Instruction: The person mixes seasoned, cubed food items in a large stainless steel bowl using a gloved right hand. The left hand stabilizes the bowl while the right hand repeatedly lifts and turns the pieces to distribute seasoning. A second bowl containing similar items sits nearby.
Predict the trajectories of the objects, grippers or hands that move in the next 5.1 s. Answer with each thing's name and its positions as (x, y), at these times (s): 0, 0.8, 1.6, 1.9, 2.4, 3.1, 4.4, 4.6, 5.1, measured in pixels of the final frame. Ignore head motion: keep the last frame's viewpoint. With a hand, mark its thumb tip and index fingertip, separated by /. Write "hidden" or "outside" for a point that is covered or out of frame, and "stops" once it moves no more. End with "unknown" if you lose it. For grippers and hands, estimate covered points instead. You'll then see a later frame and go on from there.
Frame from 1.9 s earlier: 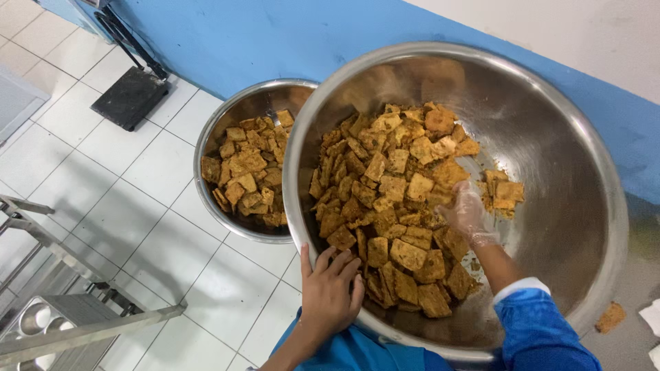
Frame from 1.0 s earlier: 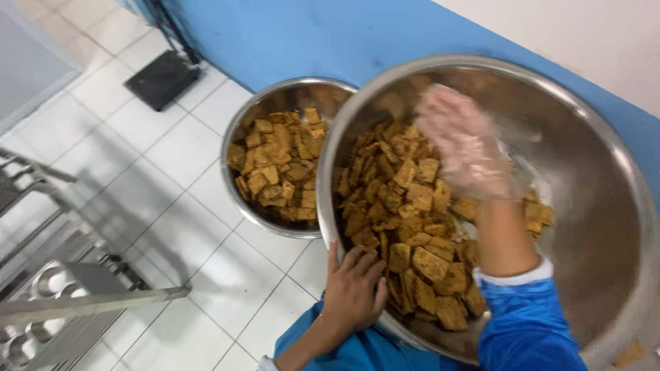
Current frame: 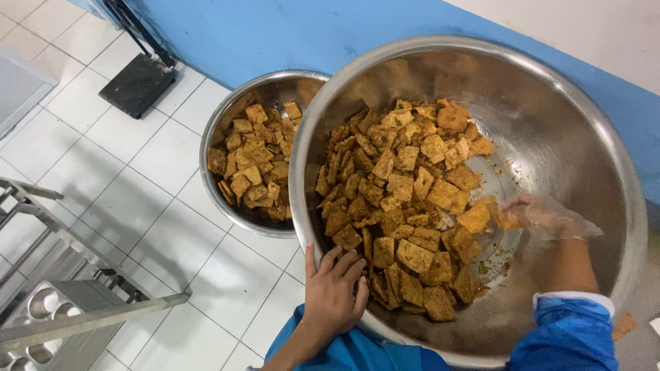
large stainless steel bowl: (468, 201) (447, 199) (472, 207) (473, 208) (463, 203) stops
handful of seasoned food squares: (495, 215) (482, 221) (365, 178) (248, 137) hidden hidden hidden hidden hidden
handful of seasoned food squares: hidden hidden hidden hidden hidden (433, 231) (424, 57) hidden hidden
right hand: (505, 213)/(501, 210) (470, 224)/(485, 214) (382, 161)/(383, 153) (362, 145)/(339, 113) (415, 259)/(412, 224) (431, 237)/(443, 215) (464, 93)/(445, 67) (490, 143)/(481, 141) (465, 177)/(497, 162)

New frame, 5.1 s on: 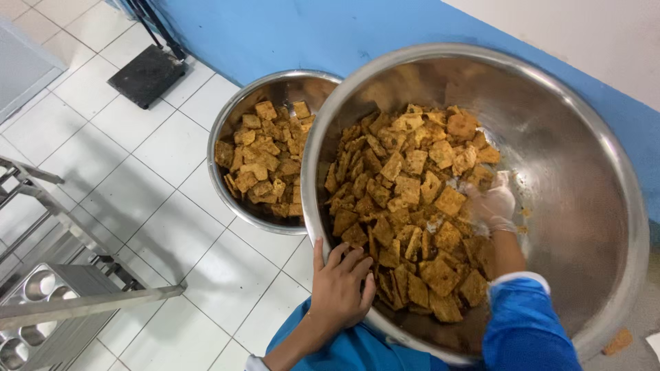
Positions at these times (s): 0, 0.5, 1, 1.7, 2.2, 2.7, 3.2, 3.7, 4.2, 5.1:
large stainless steel bowl: (475, 206) (477, 205) (476, 205) (483, 209) (482, 212) (477, 211) (490, 209) (493, 206) (475, 196) (486, 210)
handful of seasoned food squares: hidden hidden hidden (445, 214) (315, 82) hidden hidden hidden hidden hidden
handful of seasoned food squares: hidden hidden hidden hidden hidden hidden (426, 169) (396, 85) hidden hidden
right hand: (471, 185)/(504, 172) (469, 141)/(457, 151) (458, 133)/(477, 132) (442, 225)/(445, 216) (410, 65)/(395, 63) (471, 193)/(481, 189) (414, 160)/(423, 160) (386, 89)/(388, 76) (444, 204)/(437, 191) (456, 257)/(456, 234)

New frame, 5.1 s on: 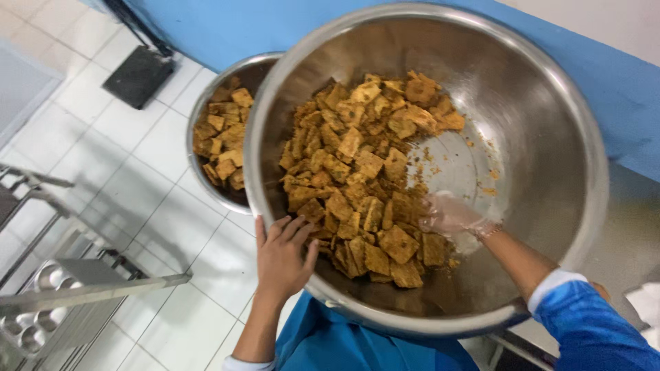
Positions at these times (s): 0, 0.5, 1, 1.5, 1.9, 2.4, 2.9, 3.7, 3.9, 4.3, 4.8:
handful of seasoned food squares: (421, 212) (276, 112) hidden hidden hidden hidden hidden hidden hidden hidden hidden
handful of seasoned food squares: hidden hidden hidden (418, 202) (444, 241) (250, 97) hidden hidden hidden hidden hidden
left hand: (315, 242)/(311, 225) (329, 236)/(322, 222) (314, 238)/(308, 223) (317, 244)/(311, 229) (315, 245)/(310, 230) (322, 245)/(315, 231) (314, 243)/(309, 229) stops
right hand: (421, 225)/(423, 203) (290, 116)/(287, 107) (406, 184)/(403, 183) (419, 220)/(415, 205) (442, 255)/(452, 246) (254, 67)/(246, 88) (401, 223)/(406, 219) (421, 256)/(425, 251) (413, 266)/(413, 257) (417, 239)/(415, 216) (414, 224)/(407, 219)

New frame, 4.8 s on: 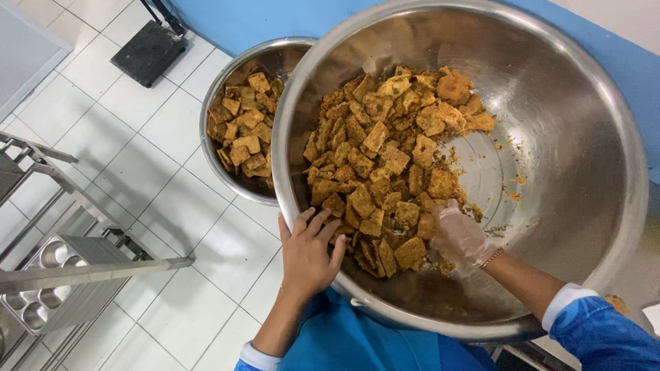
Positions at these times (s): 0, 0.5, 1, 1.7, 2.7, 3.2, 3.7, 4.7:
large stainless steel bowl: (460, 170) (460, 172) (461, 169) (445, 161) (380, 151) (429, 166) (470, 162) (474, 160)
handful of seasoned food squares: hidden (432, 213) (416, 229) (223, 107) hidden hidden hidden hidden
left hand: (341, 238)/(337, 223) (342, 238)/(337, 223) (339, 237)/(335, 223) (348, 234)/(342, 225) (281, 235)/(281, 228) (333, 240)/(330, 234) (362, 237)/(360, 236) (363, 235)/(360, 233)
right hand: (435, 224)/(427, 218) (444, 205)/(439, 195) (416, 236)/(421, 237) (252, 78)/(251, 81) (495, 158)/(496, 165) (522, 191)/(513, 184) (444, 195)/(442, 193) (448, 192)/(452, 182)

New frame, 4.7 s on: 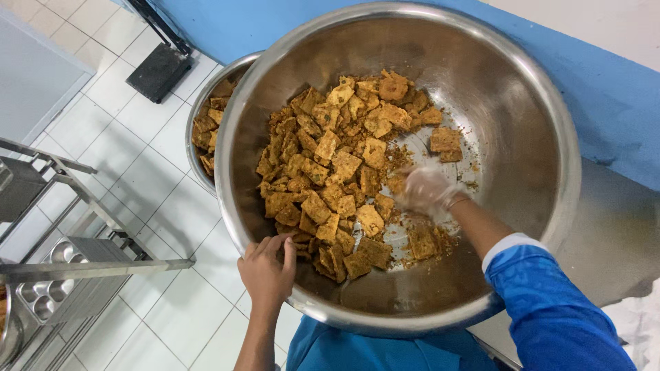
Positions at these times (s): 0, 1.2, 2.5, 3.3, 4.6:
large stainless steel bowl: (398, 169) (385, 175) (383, 170) (379, 172) (384, 170)
handful of seasoned food squares: (399, 183) (164, 97) hidden hidden hidden
left hand: (289, 240)/(289, 238) (299, 247)/(298, 245) (295, 256)/(295, 249) (301, 263)/(297, 251) (259, 240)/(263, 215)
right hand: (400, 199)/(405, 190) (216, 84)/(212, 89) (413, 229)/(423, 225) (219, 97)/(219, 113) (428, 187)/(430, 181)

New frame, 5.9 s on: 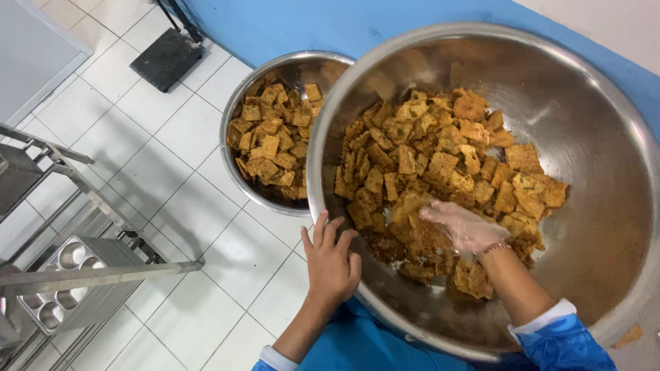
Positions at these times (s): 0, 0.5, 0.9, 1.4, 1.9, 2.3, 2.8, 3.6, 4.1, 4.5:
large stainless steel bowl: (487, 195) (486, 199) (484, 194) (486, 191) (494, 191) (497, 189) (502, 194) (496, 187) (488, 182) (486, 177)
handful of seasoned food squares: (415, 211) (288, 104) hidden hidden hidden hidden hidden hidden hidden hidden
right hand: (420, 213)/(417, 205) (314, 89)/(302, 90) (363, 203)/(354, 184) (412, 209)/(407, 190) (428, 166)/(422, 153) (463, 179)/(461, 168) (461, 218)/(449, 187) (439, 214)/(440, 207) (464, 197)/(463, 189) (449, 192)/(448, 179)

